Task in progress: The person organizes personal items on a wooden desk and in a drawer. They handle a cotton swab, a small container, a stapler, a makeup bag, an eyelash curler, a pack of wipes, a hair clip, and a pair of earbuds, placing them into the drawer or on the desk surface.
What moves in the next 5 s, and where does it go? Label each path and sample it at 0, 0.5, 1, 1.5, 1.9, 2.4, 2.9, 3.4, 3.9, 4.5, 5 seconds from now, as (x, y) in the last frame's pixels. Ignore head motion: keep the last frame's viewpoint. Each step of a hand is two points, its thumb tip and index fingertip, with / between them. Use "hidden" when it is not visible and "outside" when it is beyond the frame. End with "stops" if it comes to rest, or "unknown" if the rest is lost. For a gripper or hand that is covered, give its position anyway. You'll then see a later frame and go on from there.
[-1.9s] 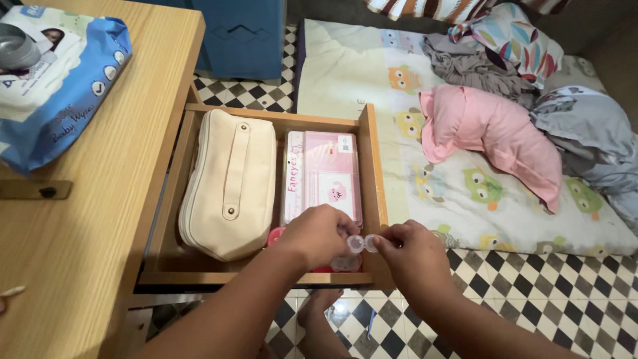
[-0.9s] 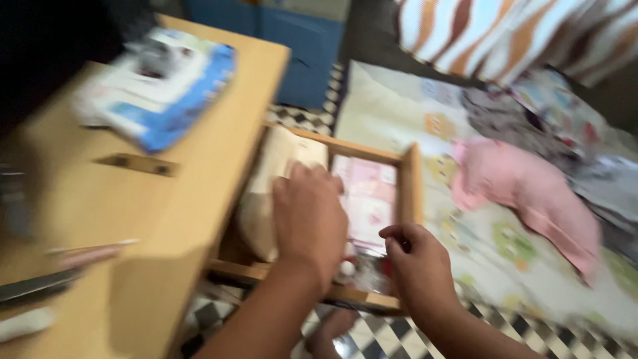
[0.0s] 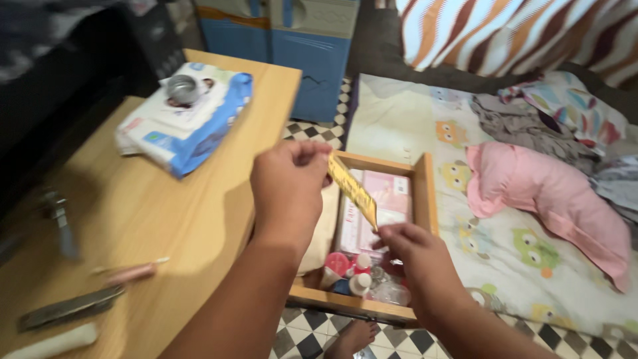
flat gold card strip: (353, 190) (346, 238) (285, 294) (277, 279) (269, 281) (270, 282) (275, 276) (281, 272) (279, 270) (271, 268) hidden
left hand: (321, 157)/(326, 150) (327, 235)/(326, 232) (261, 279)/(250, 282) (256, 258)/(238, 267) (250, 268)/(235, 271) (229, 259)/(219, 269) (257, 251)/(229, 221) (277, 261)/(254, 247) (278, 272)/(275, 275) (249, 249)/(238, 251) (294, 245)/(295, 243)
right hand: (386, 232)/(377, 236) (367, 244)/(362, 244) (358, 255)/(354, 256) (367, 250)/(362, 252) (367, 249)/(363, 253) (371, 250)/(367, 255) (368, 251)/(364, 255) (373, 258)/(369, 261) (384, 261)/(377, 263) (389, 260)/(381, 263) (352, 262)/(347, 264)

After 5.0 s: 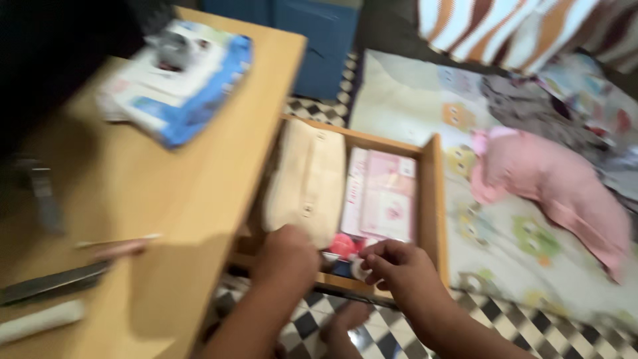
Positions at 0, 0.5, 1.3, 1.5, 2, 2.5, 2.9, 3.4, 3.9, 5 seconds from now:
small white tube: (42, 320) (130, 270) (285, 221) (318, 235) (303, 248) (303, 254) (310, 258) (309, 254) (309, 256) hidden
left hand: (307, 237)/(307, 234) (78, 273)/(91, 222) (277, 227)/(275, 213) (314, 237)/(315, 229) (304, 244)/(300, 243) (307, 254)/(297, 255) (307, 251)/(305, 251) (298, 250)/(301, 255) (288, 268)/(294, 267) (152, 192)/(163, 172)
right hand: (368, 257)/(361, 259) (207, 263)/(205, 252) (284, 245)/(288, 226) (340, 270)/(338, 233) (377, 277)/(373, 264) (378, 268)/(374, 256) (377, 268)/(374, 255) (382, 275)/(378, 265) (385, 270)/(378, 263) (253, 201)/(245, 186)

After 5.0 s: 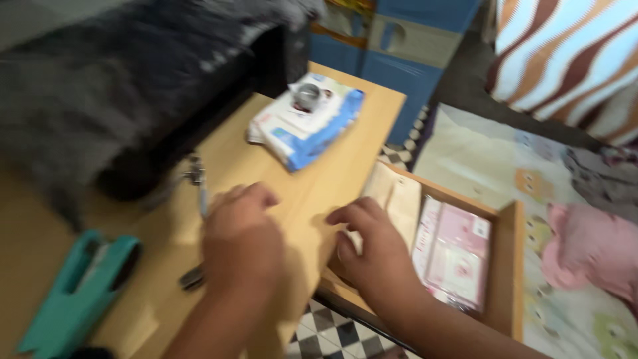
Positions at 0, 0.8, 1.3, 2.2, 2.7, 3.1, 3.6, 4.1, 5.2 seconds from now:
metal nail clipper: (193, 277) (326, 248) (394, 288) (346, 283) (336, 284) (344, 284) (380, 291) hidden hidden
pink lipstick tube: (270, 236) (270, 236) (270, 236) (270, 236) (270, 236) (270, 236) (270, 236) hidden (445, 245)
small round metal tin: (307, 96) (307, 96) (307, 96) (307, 96) (307, 96) (307, 96) (307, 96) (307, 96) (332, 118)
cotton swab: (269, 231) (269, 231) (269, 231) (269, 231) (269, 231) (269, 231) (269, 231) (284, 221) (283, 242)
left hand: (262, 220)/(271, 204) (324, 250)/(329, 258) (374, 286)/(372, 280) (325, 259)/(319, 259) (308, 261)/(301, 262) (323, 263)/(321, 262) (321, 238)/(338, 221) (283, 215)/(283, 213) (325, 146)/(321, 124)
right hand: (340, 237)/(334, 223) (333, 228)/(335, 226) (450, 300)/(445, 307) (449, 306)/(442, 310) (449, 305)/(443, 309) (447, 310)/(440, 312) (383, 254)/(381, 260) (320, 226)/(320, 233) (439, 249)/(435, 246)

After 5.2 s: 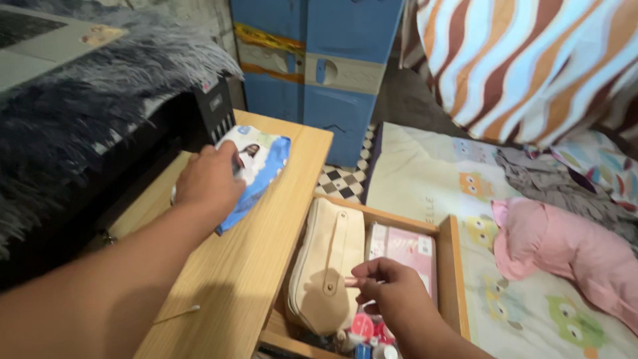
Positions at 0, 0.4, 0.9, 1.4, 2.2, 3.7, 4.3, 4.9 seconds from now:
pink lipstick tube: (353, 282) (340, 275) (320, 273) (222, 277) hidden hidden (239, 261) (239, 261)
small round metal tin: (235, 162) hidden hidden hidden hidden (172, 280) stops
small ID photo: hidden hidden (205, 190) (145, 262) hidden (187, 247) stops
dark navy scrunchie: outside outside outside outside outside (307, 266) (427, 326) (399, 325)
left hand: (240, 188)/(233, 165) (240, 185)/(243, 169) (201, 202)/(205, 205) (139, 284)/(132, 274) (194, 270)/(189, 258) (304, 254)/(306, 243) (303, 338)/(305, 329) (307, 348)/(307, 336)
right hand: (359, 281)/(356, 277) (346, 275)/(344, 270) (322, 273)/(321, 269) (212, 273)/(210, 266) (214, 264)/(214, 245) (323, 273)/(330, 248) (452, 331)/(448, 313) (439, 317)/(429, 314)

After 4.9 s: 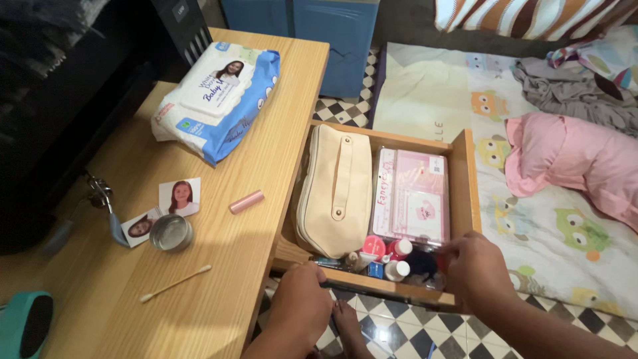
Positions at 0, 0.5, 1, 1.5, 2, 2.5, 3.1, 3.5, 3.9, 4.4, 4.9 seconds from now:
blue and white baby wipes pack: (217, 100) (217, 100) (217, 100) (217, 100) (258, 107) (175, 85) hidden hidden outside outside outside
small ID photo: (228, 71) (228, 71) (228, 71) (227, 141) (225, 219) (187, 235) stops
left hand: (318, 291)/(318, 280) (322, 230)/(329, 222) (251, 142)/(192, 68) (233, 111)/(244, 107) (232, 216)/(225, 197) (103, 111)/(175, 109) unknown
right hand: (453, 259)/(443, 256) (421, 210)/(410, 197) (318, 139)/(310, 133) (311, 157)/(300, 149) (274, 122)/(279, 146) (197, 76)/(200, 99) unknown

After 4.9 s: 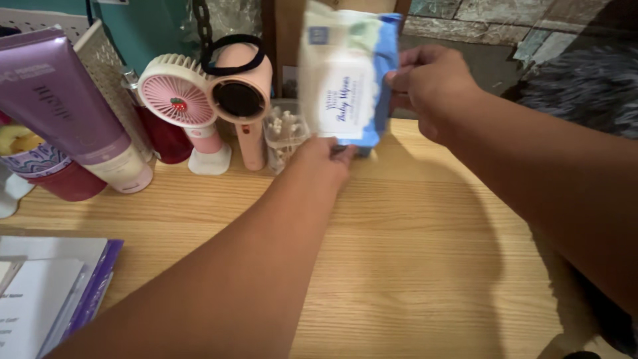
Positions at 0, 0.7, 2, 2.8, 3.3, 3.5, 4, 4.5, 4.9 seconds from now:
blue and white baby wipes pack: (349, 82) (377, 104) stops
left hand: (334, 136)/(339, 132) (346, 162)/(345, 158) outside/(626, 276) outside outside outside outside outside outside
right hand: (388, 76)/(391, 68) (459, 195)/(458, 185) outside outside outside outside outside outside outside

